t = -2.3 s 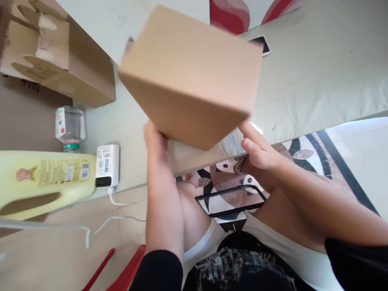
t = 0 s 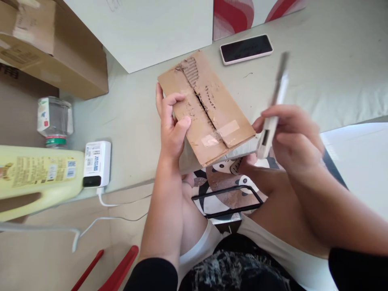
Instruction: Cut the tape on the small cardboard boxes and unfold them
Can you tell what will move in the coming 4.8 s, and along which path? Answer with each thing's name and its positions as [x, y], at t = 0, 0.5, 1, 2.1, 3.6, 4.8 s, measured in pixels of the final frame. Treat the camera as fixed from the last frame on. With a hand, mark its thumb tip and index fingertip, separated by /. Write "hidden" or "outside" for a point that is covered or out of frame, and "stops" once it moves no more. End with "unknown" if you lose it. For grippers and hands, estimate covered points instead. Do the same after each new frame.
white utility knife: [272, 113] [258, 192] [244, 185] [256, 190] [249, 113] hidden
right hand: [269, 130]/[256, 120] [243, 191]/[233, 189] [233, 176]/[227, 179] [242, 173]/[240, 185] [250, 123]/[245, 103] [237, 136]/[228, 126]

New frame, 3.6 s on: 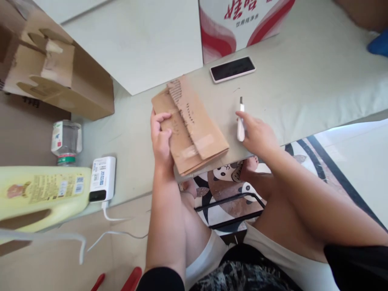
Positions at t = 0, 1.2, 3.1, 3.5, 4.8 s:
small brown cardboard box: hidden [201, 117] [191, 122] [188, 123] outside
white utility knife: [241, 121] hidden hidden hidden [225, 129]
right hand: [242, 130]/[236, 113] [228, 143]/[221, 134] [255, 115]/[251, 108] [239, 121]/[240, 118] outside

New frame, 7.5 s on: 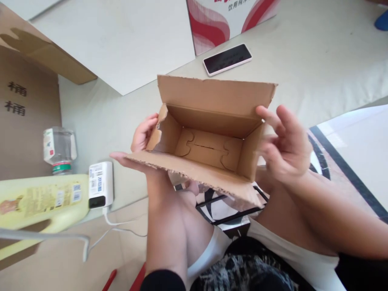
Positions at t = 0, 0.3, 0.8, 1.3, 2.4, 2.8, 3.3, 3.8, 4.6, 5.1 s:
small brown cardboard box: [203, 141] [207, 141] [207, 143] [187, 102] [185, 144] [183, 147] [187, 142] [188, 136] stops
white utility knife: [227, 125] [227, 125] [227, 125] [227, 125] [227, 125] [229, 132] [262, 143] [249, 185] [246, 185] [258, 184]
left hand: [94, 164]/[156, 123] [150, 132]/[155, 119] [146, 130]/[154, 123] [152, 124]/[174, 130] [148, 131]/[142, 123] [145, 133]/[142, 127] stops
right hand: [262, 149]/[282, 109] [252, 142]/[253, 115] [257, 136]/[242, 118] [233, 158]/[217, 129] [229, 146]/[218, 132] [235, 142]/[229, 135] [245, 151]/[250, 139] [240, 185]/[234, 179] [238, 180]/[226, 182] [241, 174]/[231, 175]

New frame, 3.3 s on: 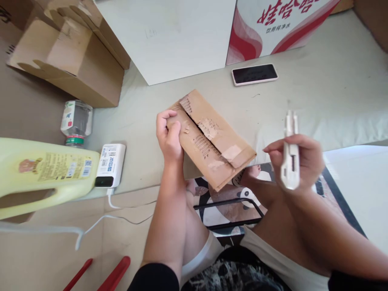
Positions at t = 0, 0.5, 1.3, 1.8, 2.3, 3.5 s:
small brown cardboard box: [210, 140] [211, 134] [211, 135] [210, 134] [209, 135] [208, 122]
white utility knife: [291, 152] [278, 186] [276, 186] [292, 185] [353, 183] [249, 119]
left hand: [177, 119]/[174, 117] [176, 120]/[172, 116] [176, 120]/[172, 117] [178, 121]/[173, 117] [179, 120]/[173, 116] [163, 116]/[180, 118]
right hand: [270, 157]/[279, 147] [266, 186]/[259, 180] [262, 182]/[254, 181] [269, 176]/[262, 174] [331, 171]/[312, 165] [242, 153]/[245, 126]

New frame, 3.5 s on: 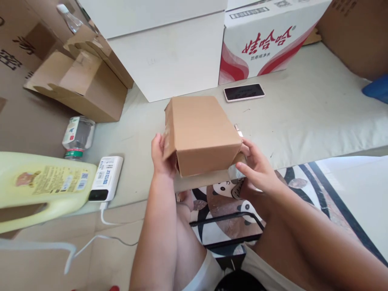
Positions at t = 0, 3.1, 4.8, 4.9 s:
small brown cardboard box: [202, 135] [202, 138] [219, 111] [243, 103]
left hand: [160, 130]/[176, 132] [149, 131]/[168, 130] [131, 141]/[147, 135] [134, 139]/[150, 134]
right hand: [235, 164]/[236, 138] [262, 135]/[265, 128] [270, 138]/[266, 151] [279, 132]/[277, 140]

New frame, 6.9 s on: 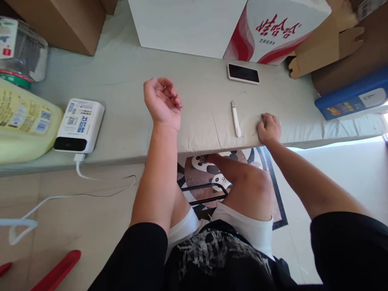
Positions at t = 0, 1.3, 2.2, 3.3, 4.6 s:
small brown cardboard box: [58, 23] [58, 23] [58, 23] [128, 50] [205, 132]
left hand: [150, 72]/[168, 85] [229, 110]/[224, 118] [222, 114]/[216, 121] [40, 105]/[62, 118] [171, 87]/[169, 80]

